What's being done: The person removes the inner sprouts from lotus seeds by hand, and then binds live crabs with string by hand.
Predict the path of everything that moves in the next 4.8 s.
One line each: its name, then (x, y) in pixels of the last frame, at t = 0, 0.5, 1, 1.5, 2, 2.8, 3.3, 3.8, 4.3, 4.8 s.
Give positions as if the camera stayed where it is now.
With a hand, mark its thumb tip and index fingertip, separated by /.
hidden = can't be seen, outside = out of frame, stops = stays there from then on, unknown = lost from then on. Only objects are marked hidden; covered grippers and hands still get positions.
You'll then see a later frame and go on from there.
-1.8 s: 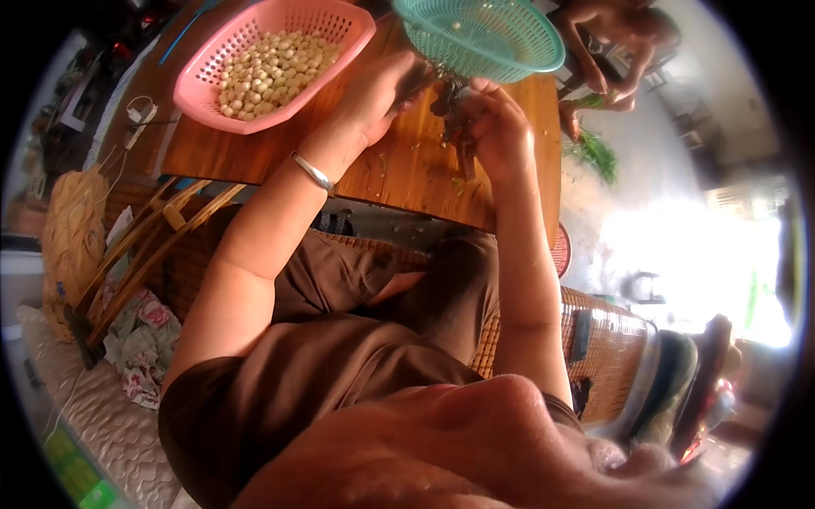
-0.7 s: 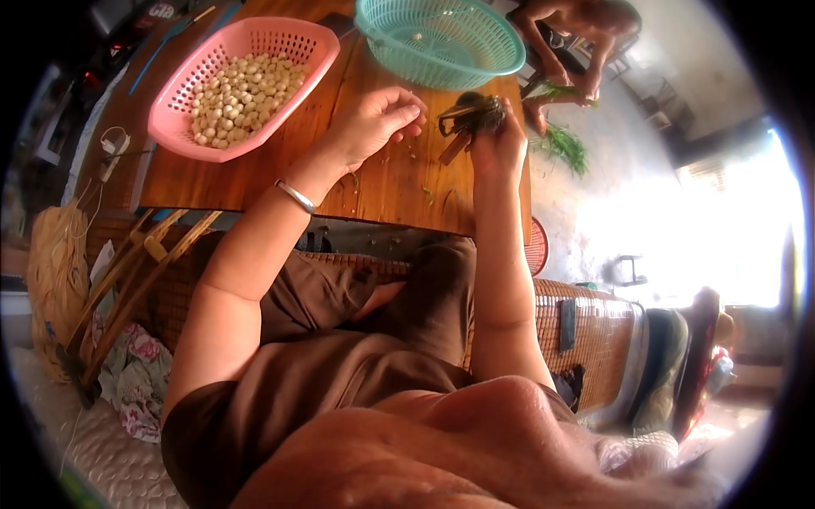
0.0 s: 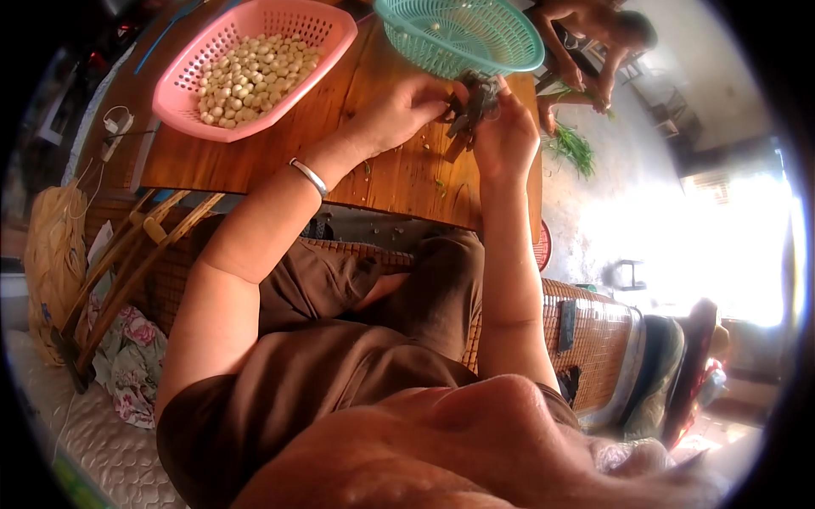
bunch of keys with brown strap: (472, 104) (470, 104) (465, 117) (458, 124) (454, 123) (457, 117) (455, 112) (449, 103) (442, 102) (439, 107)
left hand: (444, 105)/(456, 96) (431, 85)/(435, 86) (444, 97)/(445, 100) (447, 106)/(451, 100) (433, 84)/(434, 82) (438, 102)/(437, 100) (443, 103)/(441, 93) (438, 90)/(436, 87) (427, 81)/(430, 81) (416, 74)/(423, 80)
right hand: (517, 95)/(495, 72) (522, 98)/(496, 72) (507, 94)/(501, 81) (500, 94)/(497, 66) stops

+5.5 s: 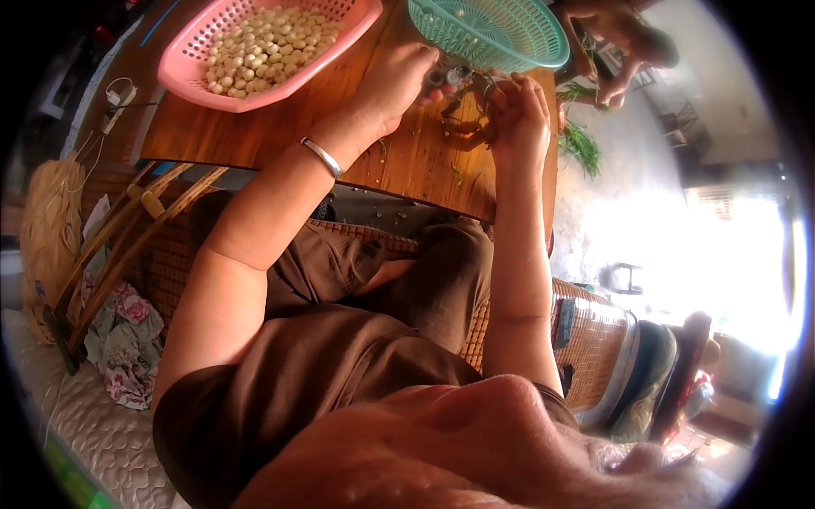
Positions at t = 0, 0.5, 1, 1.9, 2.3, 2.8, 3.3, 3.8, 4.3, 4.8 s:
bunch of keys with brown strap: (463, 95) (463, 95) (462, 95) (470, 107) (466, 111) (466, 105) (464, 105) (463, 104) (456, 117) (450, 103)
left hand: (438, 51)/(446, 62) (439, 49)/(447, 60) (440, 52)/(446, 66) (451, 104)/(445, 94) (454, 90)/(449, 85) (451, 84)/(450, 81) (445, 78)/(442, 73) (445, 85)/(443, 78) (460, 82)/(454, 70) (444, 60)/(430, 59)
right hand: (529, 83)/(517, 78) (533, 82)/(511, 75) (528, 83)/(506, 75) (520, 84)/(503, 81) (524, 87)/(507, 82) (525, 85)/(507, 81) (524, 86)/(506, 80) (522, 80)/(507, 75) (473, 84)/(467, 81) (434, 100)/(440, 77)

